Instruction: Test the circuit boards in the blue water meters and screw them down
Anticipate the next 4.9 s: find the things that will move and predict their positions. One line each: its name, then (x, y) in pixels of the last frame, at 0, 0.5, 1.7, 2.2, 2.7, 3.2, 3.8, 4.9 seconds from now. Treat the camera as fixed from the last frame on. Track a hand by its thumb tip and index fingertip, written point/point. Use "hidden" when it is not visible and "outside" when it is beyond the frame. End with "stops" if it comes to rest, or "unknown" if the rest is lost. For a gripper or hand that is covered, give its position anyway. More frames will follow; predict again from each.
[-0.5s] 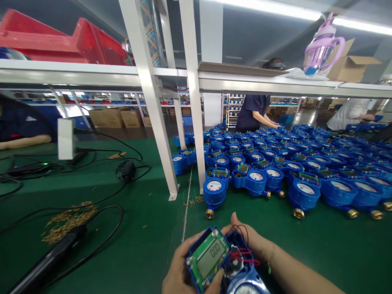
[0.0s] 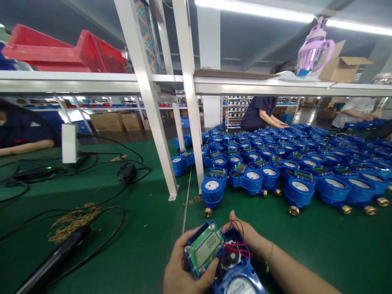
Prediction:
green LCD circuit board in blue tray: (205, 248) (206, 246) (220, 258) (219, 262) (219, 264) (221, 263) (223, 267) (219, 267)
left hand: (215, 256)/(197, 235) (216, 250)/(199, 231) (231, 278)/(212, 238) (233, 278)/(208, 242) (232, 281)/(210, 246) (234, 286)/(210, 244) (235, 288)/(212, 244) (234, 289)/(206, 244)
right hand: (235, 208)/(219, 239) (236, 208)/(220, 238) (260, 229)/(250, 227) (252, 268)/(246, 244) (248, 254)/(243, 249) (247, 250)/(240, 244) (246, 251)/(239, 249) (242, 251)/(246, 260)

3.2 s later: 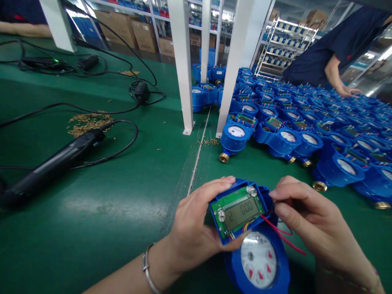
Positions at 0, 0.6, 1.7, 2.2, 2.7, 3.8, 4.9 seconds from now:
green LCD circuit board in blue tray: (238, 212) (240, 217) (236, 216) (236, 215) (234, 212) (233, 205) (254, 184)
left hand: (247, 235)/(229, 189) (248, 238)/(232, 191) (246, 238)/(227, 189) (250, 237)/(227, 189) (249, 234)/(222, 187) (245, 225)/(228, 182) (258, 210)/(250, 162)
right hand: (275, 210)/(270, 203) (273, 210)/(268, 207) (268, 209)/(268, 218) (263, 210)/(265, 221) (278, 232)/(262, 208) (254, 214)/(248, 215) (246, 202)/(236, 189)

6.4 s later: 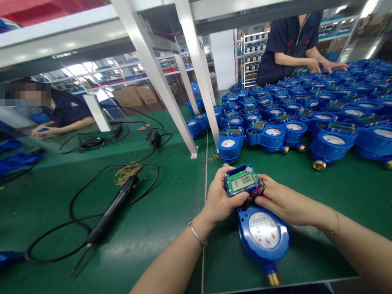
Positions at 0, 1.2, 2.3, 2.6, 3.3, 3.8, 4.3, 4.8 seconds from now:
green LCD circuit board in blue tray: (241, 181) (244, 184) (248, 189) (246, 188) (248, 190) (248, 189) (247, 192) (243, 194)
left hand: (250, 196)/(237, 171) (250, 201)/(244, 171) (255, 200)/(247, 176) (253, 200)/(243, 177) (253, 202)/(243, 179) (253, 203)/(244, 180) (252, 204)/(243, 181) (249, 208)/(240, 182)
right hand: (254, 203)/(244, 197) (260, 195)/(252, 201) (262, 198)/(250, 195) (269, 200)/(260, 185) (266, 202)/(264, 191) (266, 202)/(266, 193) (270, 195)/(265, 197) (258, 187)/(263, 193)

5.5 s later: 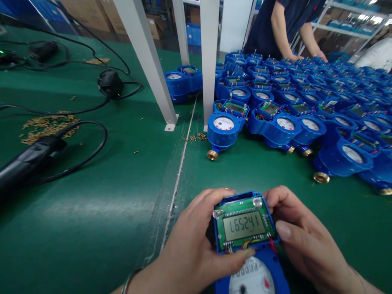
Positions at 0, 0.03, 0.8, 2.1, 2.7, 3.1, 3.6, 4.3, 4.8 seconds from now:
green LCD circuit board in blue tray: (244, 224) (244, 224) (245, 224) (239, 223) (239, 223) (234, 214) (237, 216) (238, 223) (239, 221)
left hand: (251, 252)/(238, 199) (251, 252)/(238, 199) (250, 250)/(239, 200) (247, 249)/(235, 200) (248, 250)/(234, 202) (243, 241)/(229, 197) (245, 241)/(229, 196) (246, 245)/(233, 201) (248, 248)/(233, 202)
right hand: (280, 229)/(270, 212) (280, 227)/(271, 211) (281, 236)/(277, 222) (277, 235)/(267, 233) (256, 236)/(274, 237) (255, 212)/(266, 220) (256, 213)/(256, 210) (252, 247)/(249, 245) (242, 237)/(237, 231)

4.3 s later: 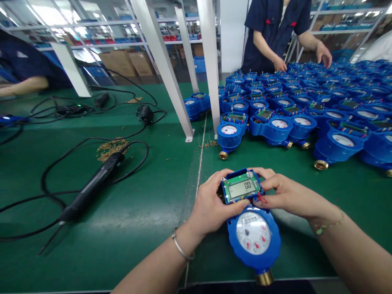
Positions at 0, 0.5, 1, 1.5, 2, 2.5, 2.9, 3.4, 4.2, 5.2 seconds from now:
left hand: (247, 201)/(236, 175) (248, 201)/(236, 176) (245, 200)/(234, 175) (242, 200)/(231, 176) (239, 197)/(228, 173) (239, 196)/(226, 173) (240, 195)/(227, 172) (239, 197)/(228, 173) (244, 200)/(233, 175) (245, 203)/(235, 175)
right hand: (252, 204)/(251, 205) (245, 200)/(242, 197) (246, 194)/(241, 194) (264, 201)/(255, 182) (250, 232)/(254, 191) (256, 221)/(252, 198) (242, 237)/(250, 176) (242, 221)/(240, 197) (262, 195)/(256, 181) (261, 199)/(258, 189)

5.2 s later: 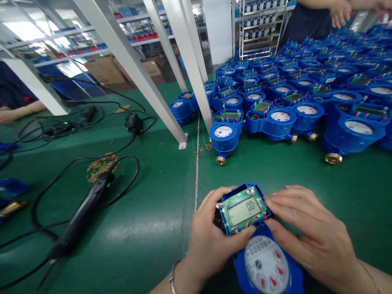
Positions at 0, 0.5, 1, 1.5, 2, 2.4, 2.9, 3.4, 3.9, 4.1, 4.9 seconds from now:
green LCD circuit board in blue tray: (243, 210) (244, 210) (243, 211) (242, 208) (243, 210) (244, 209) (239, 204) (232, 195) (245, 202) (244, 205) (247, 209)
left hand: (252, 227)/(236, 192) (254, 231)/(236, 191) (253, 230)/(236, 191) (253, 224)/(237, 192) (255, 228)/(237, 194) (254, 228)/(236, 193) (252, 224)/(233, 192) (242, 215)/(226, 183) (255, 224)/(240, 192) (253, 225)/(238, 194) (257, 232)/(241, 196)
right hand: (271, 222)/(265, 211) (274, 217)/(264, 210) (272, 221)/(262, 208) (265, 222)/(261, 207) (269, 220)/(263, 205) (266, 215)/(261, 205) (262, 211)/(258, 205) (258, 213)/(254, 203) (267, 220)/(261, 205) (266, 228)/(261, 205) (274, 225)/(267, 210)

